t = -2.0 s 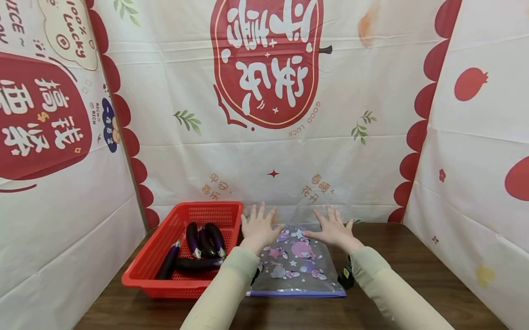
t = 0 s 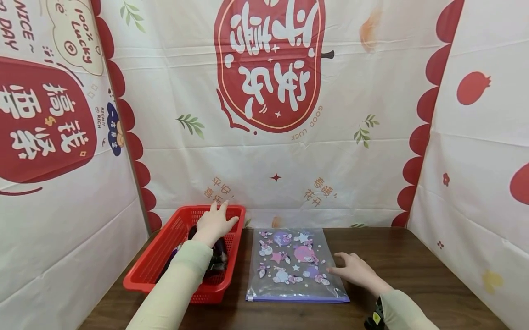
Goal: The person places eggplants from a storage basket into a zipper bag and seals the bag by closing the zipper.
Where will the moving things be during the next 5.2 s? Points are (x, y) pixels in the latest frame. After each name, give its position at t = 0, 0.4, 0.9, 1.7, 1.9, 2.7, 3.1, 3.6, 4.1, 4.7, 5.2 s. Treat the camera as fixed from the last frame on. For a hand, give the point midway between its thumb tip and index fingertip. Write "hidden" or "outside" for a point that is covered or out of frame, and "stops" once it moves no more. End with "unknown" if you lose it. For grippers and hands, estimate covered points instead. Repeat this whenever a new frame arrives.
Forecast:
left hand: (241, 209) (234, 215) (232, 223) (234, 239) (234, 244) (235, 249) (234, 246) (233, 244) (232, 239) stops
right hand: (340, 263) (343, 274) (345, 291) (345, 298) stops

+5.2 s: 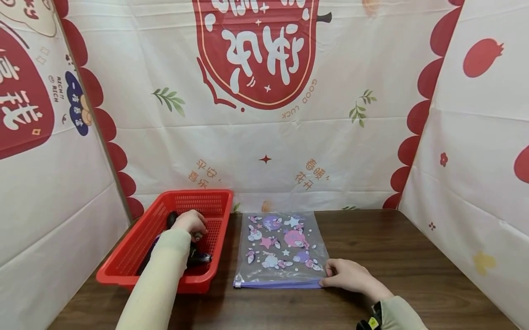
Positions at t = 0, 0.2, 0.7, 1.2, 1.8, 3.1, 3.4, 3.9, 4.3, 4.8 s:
dark purple eggplant: (198, 229) (196, 227) (189, 222) (185, 221) (190, 217) (213, 208) (218, 210) (229, 214) (238, 217) (251, 226)
left hand: (216, 227) (215, 228) (208, 225) (203, 225) (207, 221) (227, 216) (231, 219) (242, 224) (251, 228) (264, 240)

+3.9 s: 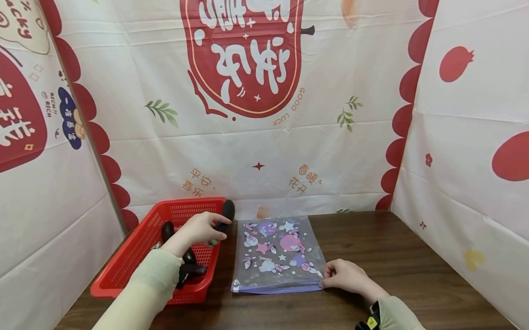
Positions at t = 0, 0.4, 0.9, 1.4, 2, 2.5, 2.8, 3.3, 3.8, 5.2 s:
dark purple eggplant: (223, 221) (232, 223) (246, 232) (256, 240) (271, 252) (281, 266) (288, 275) (292, 286) (296, 294) (299, 291)
left hand: (237, 231) (246, 234) (258, 245) (267, 256) (282, 270) (291, 285) (295, 295) (299, 307) (302, 315) (305, 312)

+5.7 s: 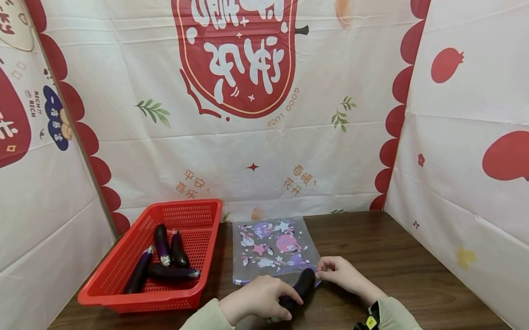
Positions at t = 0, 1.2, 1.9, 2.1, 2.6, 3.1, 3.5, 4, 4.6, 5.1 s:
dark purple eggplant: (297, 291) (303, 284) (307, 277) (307, 276) (307, 277) (307, 276) (307, 269) (304, 262) (301, 254) (300, 248)
left hand: (305, 312) (316, 303) (321, 297) (321, 297) (314, 313) (318, 309) (321, 306) (322, 297) (324, 288) (324, 282)

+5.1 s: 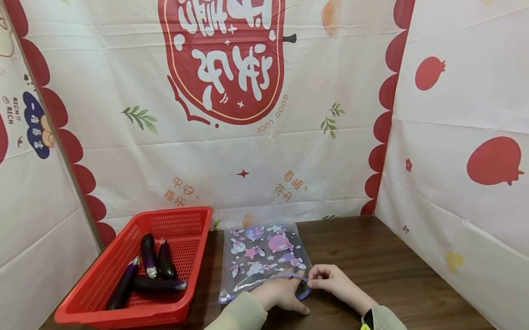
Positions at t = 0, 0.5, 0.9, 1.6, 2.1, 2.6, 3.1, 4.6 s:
left hand: (315, 290) (316, 288) (317, 287) (309, 308) (281, 314) (220, 257) (178, 236) (183, 256)

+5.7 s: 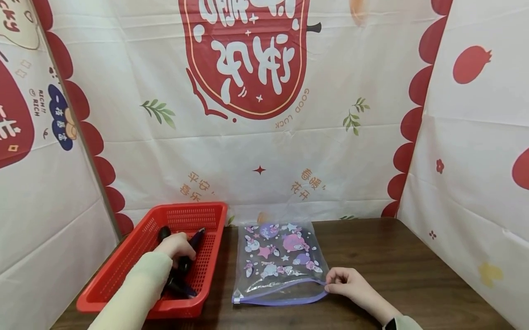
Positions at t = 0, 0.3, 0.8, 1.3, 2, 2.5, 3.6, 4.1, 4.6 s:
left hand: (200, 254) (202, 252) (204, 251) (204, 250) (200, 248) (198, 246) (204, 240) stops

